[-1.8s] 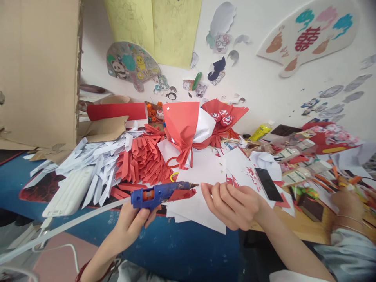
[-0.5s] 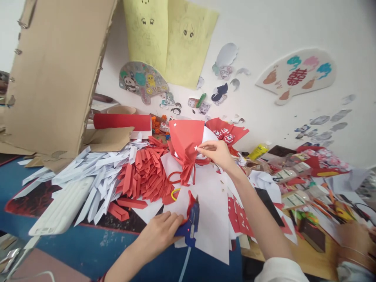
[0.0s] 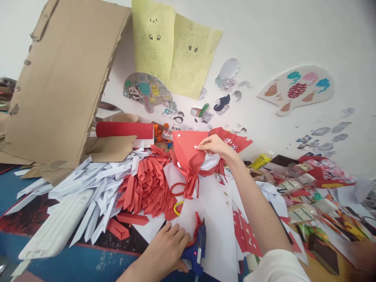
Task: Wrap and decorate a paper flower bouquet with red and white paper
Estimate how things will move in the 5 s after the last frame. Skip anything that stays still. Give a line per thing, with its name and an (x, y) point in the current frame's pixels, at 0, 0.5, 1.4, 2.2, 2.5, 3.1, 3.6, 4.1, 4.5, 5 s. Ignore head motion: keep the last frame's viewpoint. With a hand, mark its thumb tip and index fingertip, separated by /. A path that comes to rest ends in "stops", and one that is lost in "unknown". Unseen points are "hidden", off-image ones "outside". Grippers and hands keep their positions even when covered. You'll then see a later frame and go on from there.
left hand: (186, 278)/(187, 239) (197, 197)/(196, 190) (192, 153)/(201, 149) (194, 152)/(200, 150) (193, 152)/(200, 149) (193, 149)/(199, 146) (191, 242)/(191, 244) (184, 261)/(185, 238) (190, 265)/(189, 242) (185, 263)/(188, 241)
right hand: (197, 148)/(198, 150) (203, 151)/(204, 153) (205, 150)/(206, 152) (219, 137)/(217, 135) (209, 136)/(207, 131) (214, 138)/(212, 130) (269, 209)/(266, 215) (267, 239)/(266, 244) (251, 225)/(245, 219) (249, 228)/(235, 215)

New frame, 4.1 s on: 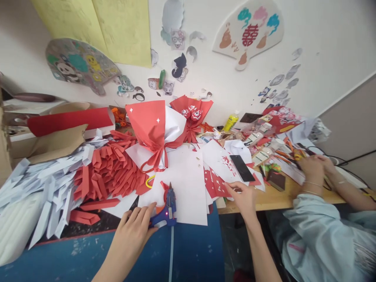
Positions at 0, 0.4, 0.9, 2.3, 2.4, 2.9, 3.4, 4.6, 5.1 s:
small white paper star: hidden hidden hidden hidden hidden hidden (209, 169) (176, 177) (159, 181)
left hand: (157, 222)/(156, 205) (161, 223)/(160, 206) (158, 223)/(160, 206) (159, 222)/(160, 205) (158, 221)/(160, 205) (154, 219)/(157, 202) (155, 220)/(154, 200) (173, 175)/(174, 181) (157, 182)/(158, 184)
right hand: (227, 183)/(228, 187) (216, 177)/(212, 174) (216, 180)/(205, 173) (208, 173)/(207, 174) (208, 172)/(207, 175) (209, 172)/(207, 175) (208, 169)/(208, 171) (179, 176)/(178, 177) (185, 179)/(184, 179)

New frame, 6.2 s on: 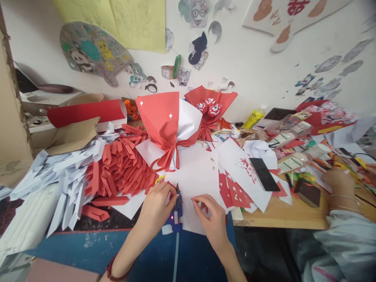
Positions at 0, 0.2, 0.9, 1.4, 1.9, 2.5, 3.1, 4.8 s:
blue hot glue gun: (177, 210) (177, 210) (177, 210) (177, 210) (177, 210) (177, 210) (177, 210) (127, 237)
small white paper star: (177, 194) (176, 194) (177, 194) (180, 198) (182, 202) (194, 195) (198, 194) (181, 205)
left hand: (174, 194)/(174, 198) (174, 194)/(174, 195) (175, 194)/(175, 198) (178, 197)/(177, 201) (178, 199)/(177, 203) (191, 196)/(190, 199) (168, 198)/(170, 199) (101, 259)/(126, 245)
right hand: (197, 201)/(192, 201) (196, 201)/(192, 201) (198, 201)/(193, 201) (187, 199)/(185, 198) (186, 202)/(185, 204) (198, 197)/(195, 199) (200, 195)/(197, 196) (184, 217)/(183, 211)

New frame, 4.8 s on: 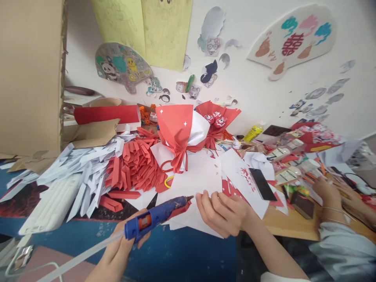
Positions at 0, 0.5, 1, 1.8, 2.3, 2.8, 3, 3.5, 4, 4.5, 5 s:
blue hot glue gun: (154, 216) (157, 213) (160, 211) (185, 205) stops
small white paper star: (196, 195) (197, 196) (204, 192) (172, 134) (170, 134) (170, 134) (171, 134) (172, 134) (173, 134) hidden hidden
right hand: (200, 204)/(198, 201) (200, 205)/(199, 201) (208, 201)/(204, 199) (172, 134)/(174, 137) (170, 135)/(173, 141) (169, 135)/(172, 139) (170, 134)/(173, 140) (173, 134)/(174, 139) (194, 154)/(194, 155) (253, 210)/(255, 210) (264, 229)/(263, 226)

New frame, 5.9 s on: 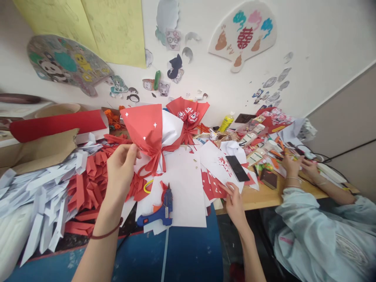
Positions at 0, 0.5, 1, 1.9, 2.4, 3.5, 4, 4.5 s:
blue hot glue gun: (165, 207) (167, 207) (166, 208) (161, 205) (161, 205) (165, 209) (149, 213) (133, 224)
small white paper star: hidden hidden hidden (170, 208) (172, 212) hidden (182, 194) (184, 190)
left hand: (135, 146)/(139, 154) (162, 211)/(161, 204) (158, 219)/(159, 205) (169, 208)/(168, 214) (169, 212)/(168, 217) (158, 219)/(155, 207) (136, 227)/(143, 211) (118, 238)/(137, 230)
right hand: (227, 195)/(226, 185) (231, 201)/(227, 188) (208, 209)/(204, 197) (181, 210)/(180, 206) (177, 212)/(176, 215) (206, 222)/(196, 230) (184, 193)/(183, 195) (181, 190)/(180, 195)

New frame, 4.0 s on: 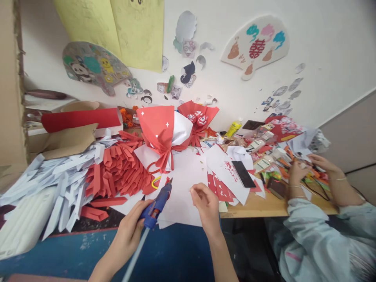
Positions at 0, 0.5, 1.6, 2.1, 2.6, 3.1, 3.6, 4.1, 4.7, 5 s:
blue hot glue gun: (157, 205) (143, 213) hidden hidden (161, 217) (172, 207) (169, 206) (161, 205) stops
small white paper star: (190, 190) (193, 185) (186, 199) (186, 198) (172, 163) (164, 142) (163, 116) (158, 117) stops
left hand: (145, 217)/(152, 203) (130, 223)/(146, 220) unknown
right hand: (192, 189)/(191, 191) (191, 184)/(188, 191) (185, 198)/(183, 201) (184, 198)/(182, 200) (186, 162)/(187, 164) (167, 142)/(168, 143) (166, 115)/(167, 117) (159, 116)/(162, 118) stops

